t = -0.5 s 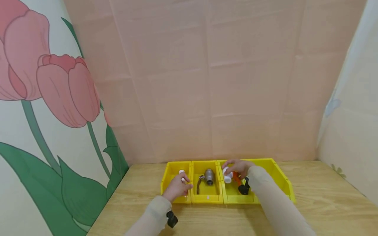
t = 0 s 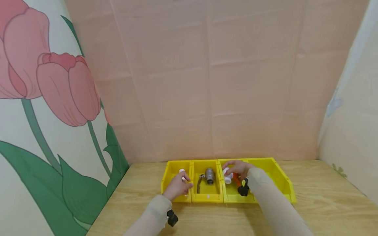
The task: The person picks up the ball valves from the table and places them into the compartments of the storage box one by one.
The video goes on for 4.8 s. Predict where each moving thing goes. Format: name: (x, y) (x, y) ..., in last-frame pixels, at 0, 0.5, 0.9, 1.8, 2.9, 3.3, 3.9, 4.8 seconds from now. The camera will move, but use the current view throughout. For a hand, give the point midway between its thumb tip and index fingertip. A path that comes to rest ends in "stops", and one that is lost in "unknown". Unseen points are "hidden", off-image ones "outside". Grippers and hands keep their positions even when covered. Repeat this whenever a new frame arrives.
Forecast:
right hand: (231, 173) (231, 175) (231, 179) (231, 180) (232, 172) (232, 174) (232, 171) (268, 170)

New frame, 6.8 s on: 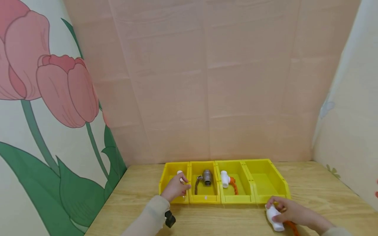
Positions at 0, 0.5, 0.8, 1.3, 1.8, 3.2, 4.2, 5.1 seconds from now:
larger white ball valve with orange handle: (276, 218) (276, 218) (275, 216) (273, 183) (266, 159) (257, 169) (256, 172) (256, 176)
right hand: (278, 213) (278, 213) (279, 210) (277, 179) (272, 155) (261, 165) (259, 169) (258, 173)

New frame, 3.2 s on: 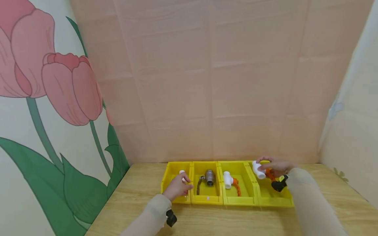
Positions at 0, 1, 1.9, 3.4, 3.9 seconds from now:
larger white ball valve with orange handle: (260, 170) (259, 173) (259, 177) stops
right hand: (265, 166) (263, 169) (262, 174) stops

